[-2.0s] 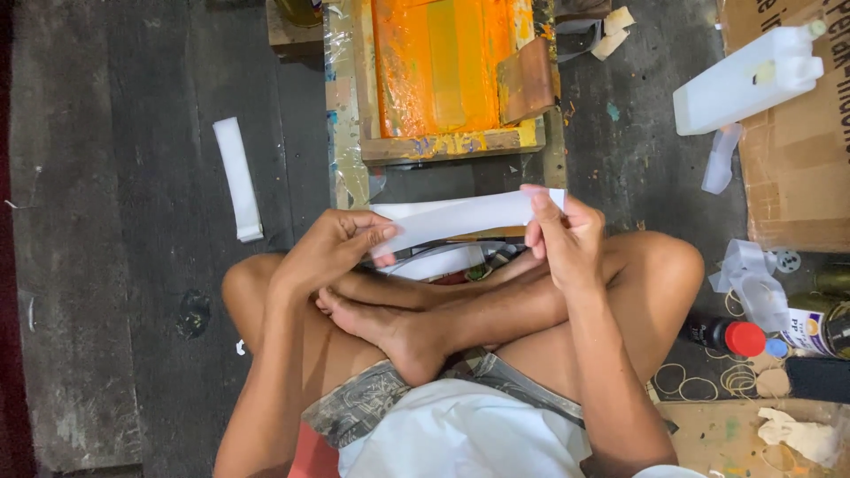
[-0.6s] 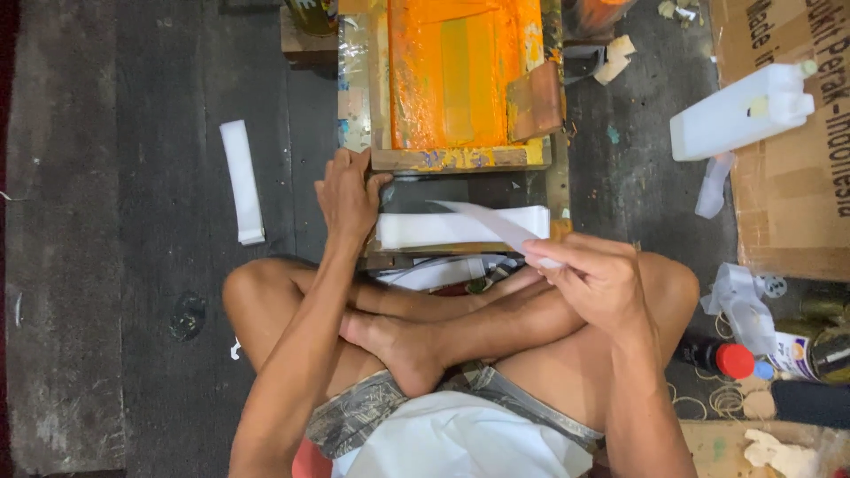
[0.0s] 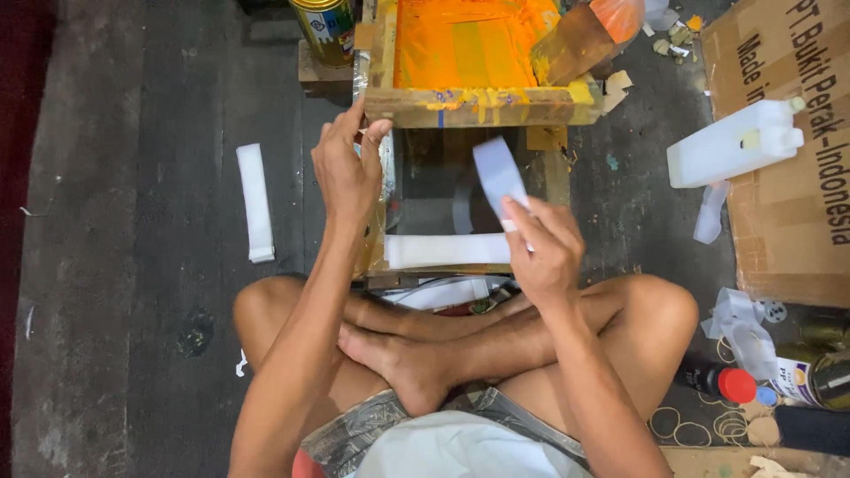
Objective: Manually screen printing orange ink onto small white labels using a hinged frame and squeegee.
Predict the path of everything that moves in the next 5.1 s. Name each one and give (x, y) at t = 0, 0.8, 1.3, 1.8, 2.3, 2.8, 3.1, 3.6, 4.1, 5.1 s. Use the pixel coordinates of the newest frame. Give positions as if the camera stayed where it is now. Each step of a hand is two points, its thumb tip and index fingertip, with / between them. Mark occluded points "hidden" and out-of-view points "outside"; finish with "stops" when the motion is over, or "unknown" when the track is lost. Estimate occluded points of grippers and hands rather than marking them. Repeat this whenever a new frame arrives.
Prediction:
wooden screen printing frame with orange ink: (471, 56) (478, 43) (478, 34) (477, 63) (477, 92) (472, 82) stops
brown wooden squeegee: (574, 45) (574, 45) (574, 45) (574, 45) (574, 45) (553, 103) (508, 36) (463, 22) (497, 85) (491, 67)
thin white label strip: (502, 183) (464, 154) (466, 149) (470, 169) hidden hidden hidden hidden hidden hidden
left hand: (386, 119)/(368, 92) (389, 95)/(367, 67) (388, 92)/(366, 64) (391, 132)/(372, 109) (403, 194)/(388, 173) (422, 127)/(386, 115) (411, 107)/(387, 93) (440, 97)/(434, 57) (450, 174)/(441, 174) (440, 148)/(436, 143)
right hand: (510, 216)/(504, 199) (452, 221)/(463, 209) (459, 210)/(469, 197) (468, 236)/(469, 232) (480, 229)/(478, 225) (537, 148)/(567, 133) (502, 117)/(505, 106) (467, 91)/(462, 74) (493, 176)/(487, 149) (492, 141)/(488, 135)

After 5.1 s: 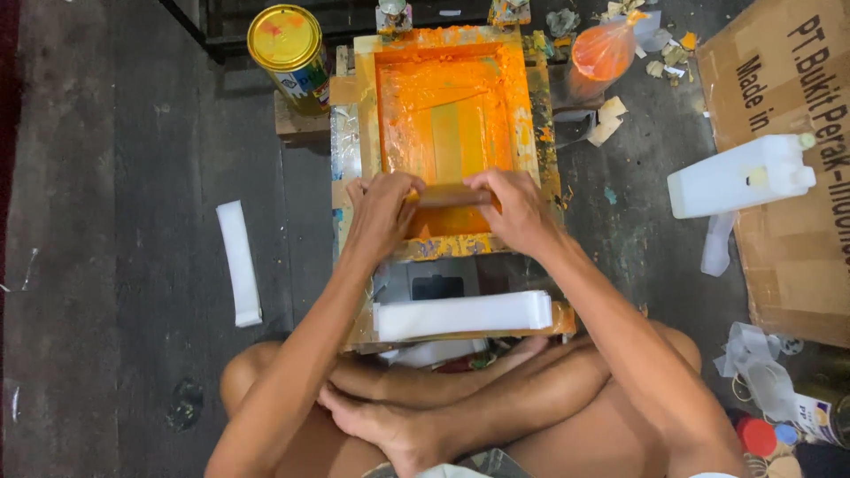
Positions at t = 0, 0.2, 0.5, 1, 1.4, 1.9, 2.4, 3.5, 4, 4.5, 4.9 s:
brown wooden squeegee: (452, 197) (454, 225) (447, 143) (441, 139) (452, 225) (444, 104) (454, 217) (444, 161) (449, 200) (444, 105) (455, 211)
left hand: (420, 199)/(416, 194) (419, 220)/(421, 209) (425, 169)/(414, 133) (414, 155)/(416, 142) (419, 226)/(425, 212) (413, 129)/(415, 113) (420, 217)/(427, 202) (416, 170)/(422, 155) (424, 206)/(416, 168) (415, 125)/(415, 109) (423, 212)/(426, 194)
right hand: (475, 191)/(470, 188) (478, 224)/(476, 204) (467, 164)/(471, 105) (473, 148)/(461, 139) (475, 229)/(476, 208) (464, 124)/(466, 105) (471, 210)/(473, 206) (472, 162)/(462, 155) (471, 206)/(466, 176) (466, 121)/(463, 100) (477, 201)/(474, 194)

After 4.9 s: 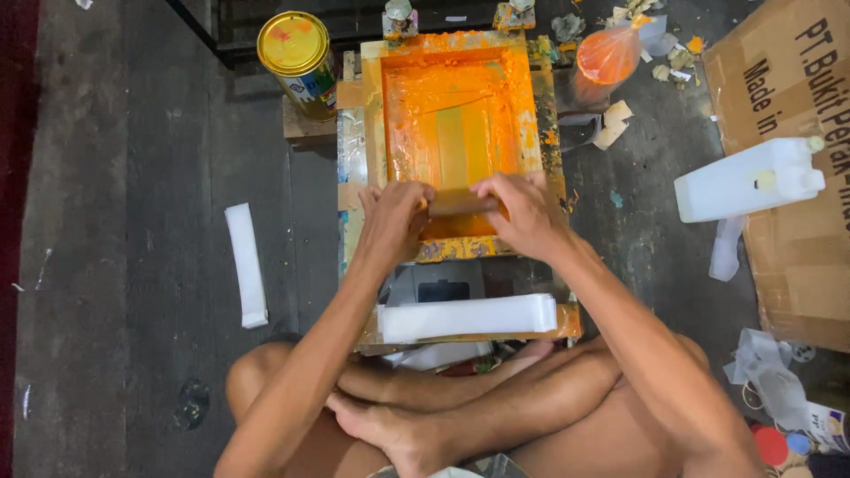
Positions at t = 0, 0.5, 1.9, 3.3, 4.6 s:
wooden screen printing frame with orange ink: (453, 143) (453, 143) (453, 143) (453, 143) (457, 108)
brown wooden squeegee: (460, 203) (458, 164) (453, 127) (535, 177) (515, 185)
left hand: (429, 214)/(432, 196) (433, 177)/(426, 143) (427, 140)/(413, 100) (452, 237)/(415, 184) (395, 193)/(325, 135)
right hand: (482, 203)/(479, 196) (481, 181)/(483, 132) (477, 144)/(481, 97) (523, 189)/(543, 196) (492, 267)/(486, 254)

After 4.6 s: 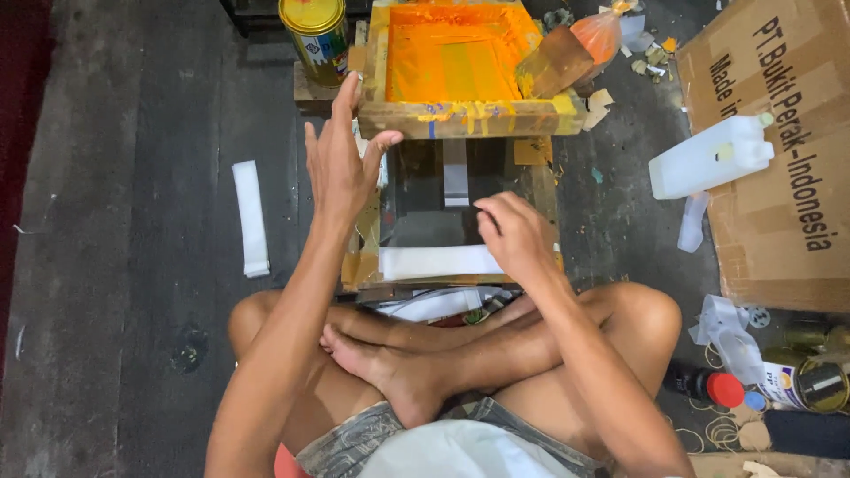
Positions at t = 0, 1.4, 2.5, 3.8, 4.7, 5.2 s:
wooden screen printing frame with orange ink: (462, 69) (441, 131) stops
thin white label strip: (456, 173) (257, 156) (247, 199) (235, 219) stops
thin white label strip: hidden hidden hidden (430, 267) (432, 256) (464, 272)
left hand: (406, 135)/(352, 77) (221, 204)/(273, 217) (242, 217)/(242, 213) (409, 274)/(407, 257) (372, 249)/(370, 244) (469, 271)/(470, 276)
right hand: (484, 217)/(479, 204) (280, 177)/(289, 185) (272, 218)/(277, 215) (449, 273)/(448, 254) (482, 249)/(484, 228) (485, 261)/(481, 253)

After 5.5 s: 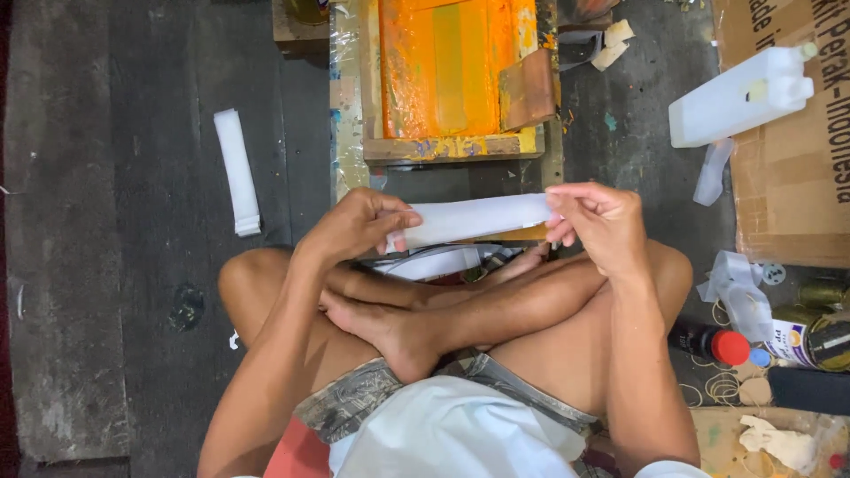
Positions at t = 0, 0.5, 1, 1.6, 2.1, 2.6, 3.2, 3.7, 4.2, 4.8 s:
wooden screen printing frame with orange ink: (452, 73) (452, 73) (452, 73) (452, 73) (452, 73) (450, 61) outside outside outside (458, 7)
thin white label strip: (474, 219) (463, 244) (495, 211) (511, 159) (479, 204) (462, 194) (446, 126) (445, 112) (447, 113) (448, 122)
left hand: (413, 222)/(420, 228) (441, 223)/(457, 219) (422, 230)/(433, 231) (431, 239)/(432, 200) (445, 226)/(433, 194) (374, 172)/(353, 140) (351, 65)/(337, 39) (351, 49)/(331, 28) (351, 51)/(333, 30) (362, 73)/(344, 54)
right hand: (555, 197)/(551, 188) (536, 222)/(519, 212) (576, 196)/(588, 163) (580, 180)/(581, 177) (535, 237)/(523, 242) (506, 212)/(487, 213) (450, 203)/(455, 168) (444, 177)/(450, 159) (445, 179)/(452, 158) (461, 187)/(453, 165)

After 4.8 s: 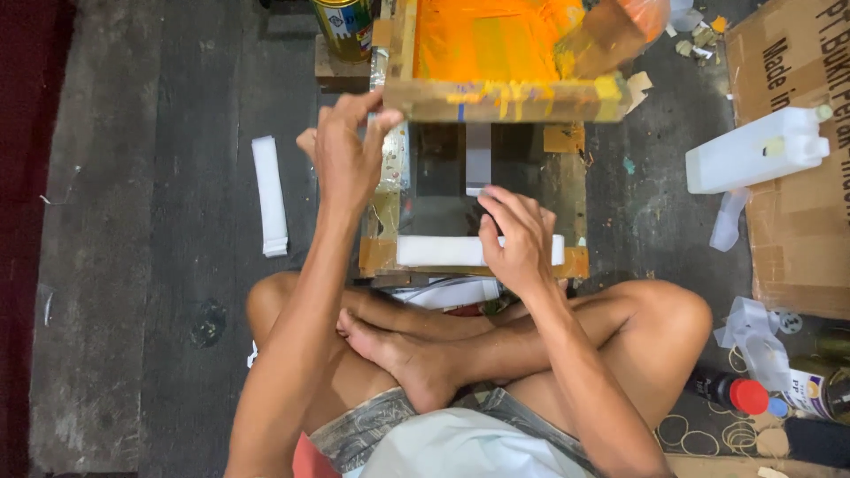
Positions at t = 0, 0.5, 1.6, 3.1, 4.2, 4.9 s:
wooden screen printing frame with orange ink: (497, 53) (485, 90) (487, 76) stops
brown wooden squeegee: (600, 40) (600, 40) outside outside (504, 156) (501, 153)
left hand: (404, 110)/(386, 90) (401, 192)/(394, 167) (457, 68)/(465, 47) (452, 69)/(455, 46) (448, 168)/(458, 151) (448, 169)/(459, 152)
right hand: (487, 219)/(480, 197) (507, 227)/(493, 214) (491, 66)/(484, 46) (501, 72)/(507, 25) (500, 167)/(508, 144) (498, 171)/(498, 152)

